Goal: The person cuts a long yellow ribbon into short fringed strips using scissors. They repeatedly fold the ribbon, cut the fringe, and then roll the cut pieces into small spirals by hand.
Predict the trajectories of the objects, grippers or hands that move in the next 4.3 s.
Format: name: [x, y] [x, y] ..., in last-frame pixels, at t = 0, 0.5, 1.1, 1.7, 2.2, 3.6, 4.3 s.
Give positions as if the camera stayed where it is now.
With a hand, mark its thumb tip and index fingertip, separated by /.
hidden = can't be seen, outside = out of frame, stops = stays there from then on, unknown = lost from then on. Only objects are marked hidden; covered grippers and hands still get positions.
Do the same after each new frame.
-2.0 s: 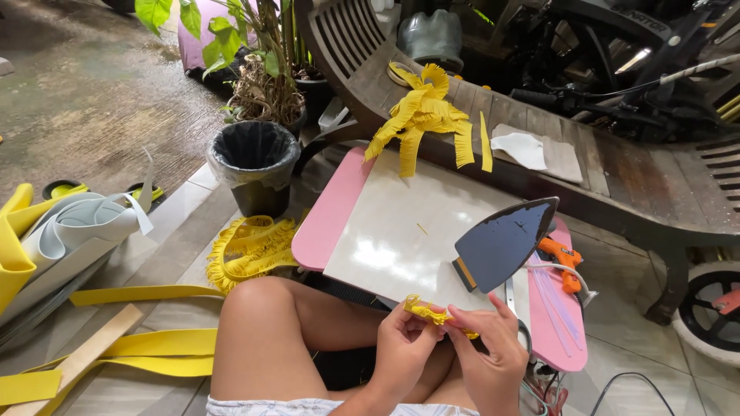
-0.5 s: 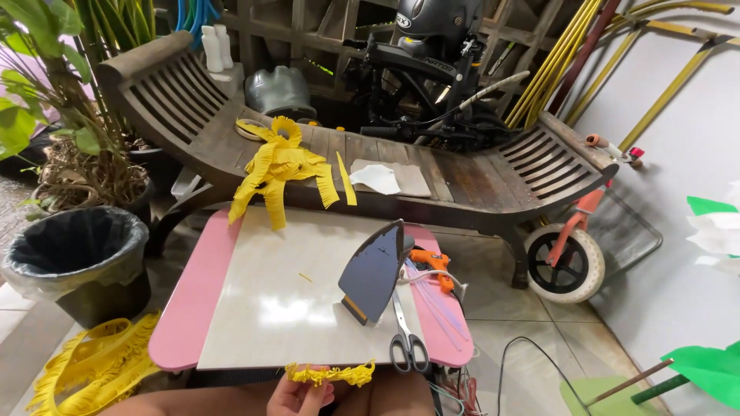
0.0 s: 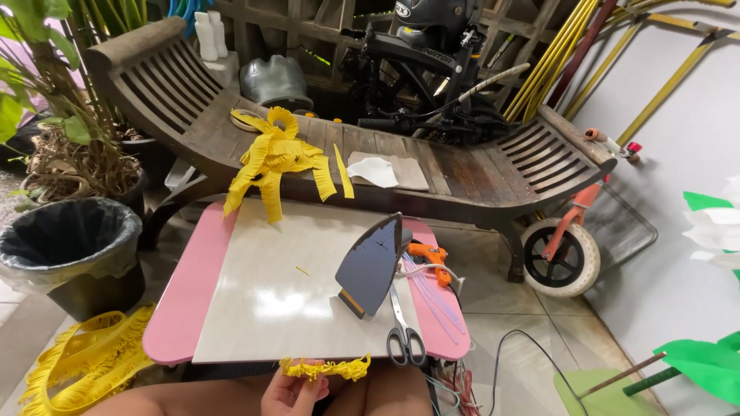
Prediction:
short curled yellow fringe strip: [326, 369] [303, 329] [295, 321] [297, 330] [297, 337] [312, 351] [313, 353]
left hand: [319, 377]/[317, 367] [295, 341]/[297, 328] [280, 332]/[282, 320] [318, 342]/[323, 339] [329, 352]/[325, 342] [331, 366]/[321, 344] [324, 370]/[319, 346]

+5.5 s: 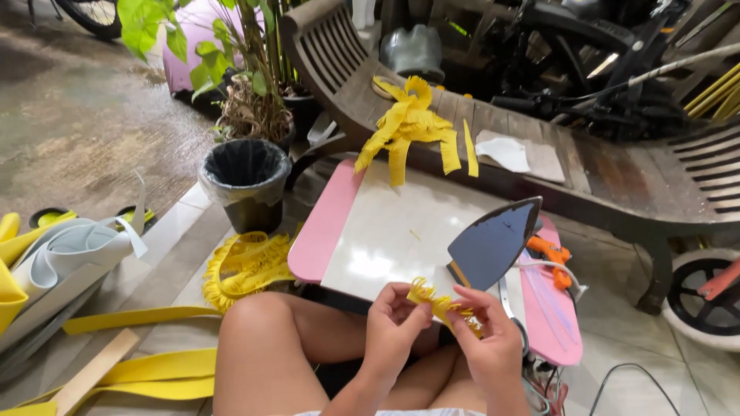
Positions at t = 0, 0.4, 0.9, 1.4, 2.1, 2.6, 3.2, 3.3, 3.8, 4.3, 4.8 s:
short curled yellow fringe strip: [442, 305] [446, 307] [450, 312] [463, 317] [462, 319] [454, 320] [451, 319] [447, 316] [449, 315] [431, 308] [427, 318]
left hand: [428, 307]/[422, 291] [426, 302]/[420, 291] [425, 307]/[424, 299] [442, 326]/[438, 316] [444, 321]/[436, 320] [445, 326]/[432, 321] [444, 323]/[433, 313] [444, 324]/[437, 298] [429, 315]/[416, 267] [424, 308]/[428, 297] [434, 316]/[430, 304]
right hand: [449, 322]/[456, 292] [438, 320]/[445, 302] [451, 325]/[447, 309] [453, 337]/[452, 322] [452, 330]/[445, 319] [445, 331]/[443, 322] [451, 332]/[454, 328] [450, 330]/[451, 326] [467, 335]/[456, 313] [447, 327]/[455, 309] [436, 331]/[436, 321]

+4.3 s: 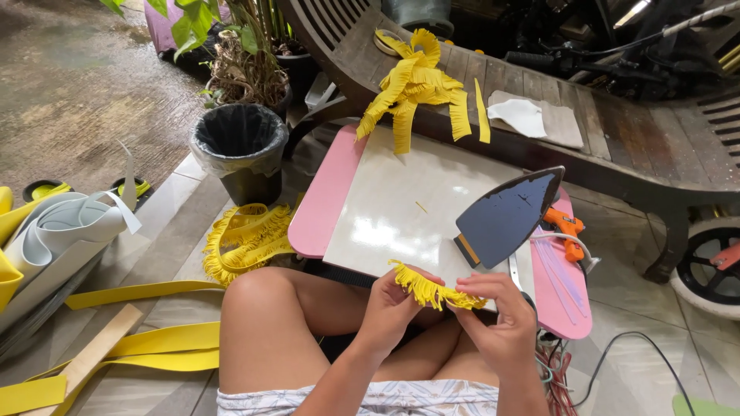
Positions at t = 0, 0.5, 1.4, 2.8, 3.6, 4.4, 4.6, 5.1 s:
short curled yellow fringe strip: [435, 291] [431, 301] [444, 313] [439, 313] [386, 299] [367, 249] [372, 245] [401, 252]
left hand: [427, 293]/[432, 280] [438, 299]/[433, 287] [439, 304]/[440, 295] [443, 303]/[435, 294] [386, 265]/[390, 258] [363, 253]/[362, 251] [368, 247]/[366, 245] [393, 246]/[395, 238]
right hand: [452, 311]/[461, 292] [440, 314]/[440, 304] [468, 291]/[456, 301] [436, 307]/[453, 275] [438, 303]/[427, 301] [403, 310]/[389, 309] [408, 280]/[410, 262] [417, 257]/[421, 247]

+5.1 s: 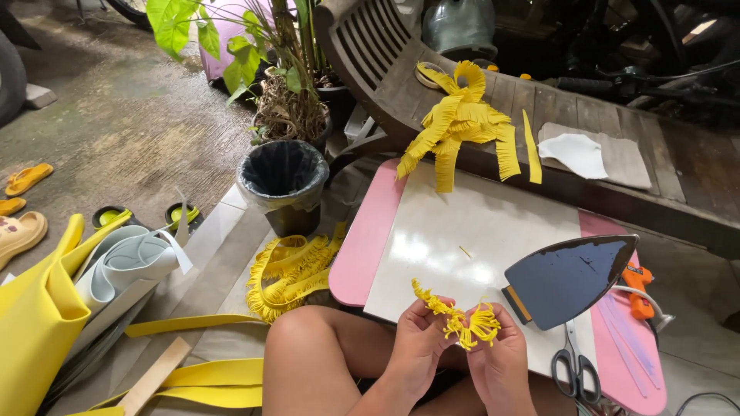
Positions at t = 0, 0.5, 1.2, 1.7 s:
short curled yellow fringe strip: [458, 319] [460, 314] [477, 325] [390, 291]
left hand: [450, 316]/[450, 304] [463, 318]/[453, 307] [461, 317]/[477, 320] [366, 285]/[378, 280]
right hand: [476, 326]/[479, 310] [467, 339]/[481, 321] [475, 334]/[476, 318] [464, 341]/[457, 328]

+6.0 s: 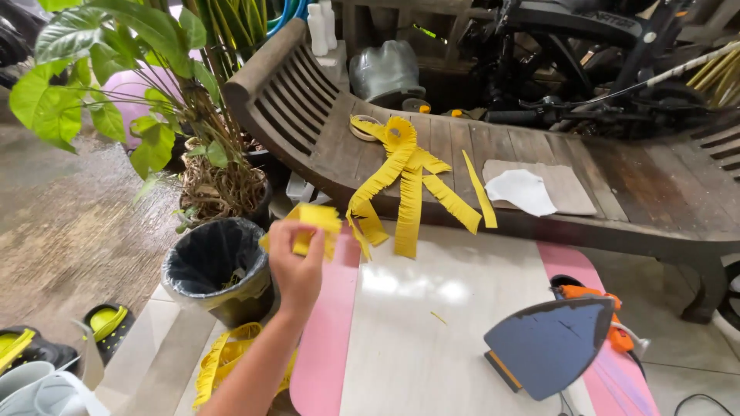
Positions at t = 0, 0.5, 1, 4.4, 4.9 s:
folded yellow fringed ribbon: [305, 229] [423, 129] [466, 182] stops
left hand: [326, 233]/[320, 231] [406, 162]/[409, 140] outside outside unknown

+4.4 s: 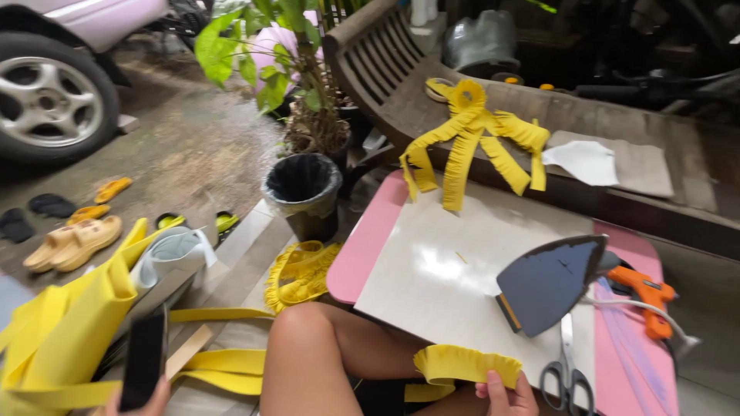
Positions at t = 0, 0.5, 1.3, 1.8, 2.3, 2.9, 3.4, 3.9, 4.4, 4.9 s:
long yellow fringed ribbon: [465, 365] [485, 371] [421, 347] [398, 298] [474, 256] [458, 261] [447, 264] [447, 259] stops
black-handled scissors: [567, 369] [567, 369] [567, 369] [567, 369] [567, 369] [567, 369] [577, 374] outside outside [580, 396]
right hand: [495, 377]/[499, 365] [515, 385]/[523, 375] [443, 366]/[437, 363] [554, 389]/[550, 375] [512, 350]/[510, 352] [524, 358]/[540, 369] [569, 397]/[593, 388] outside outside outside/[586, 402]

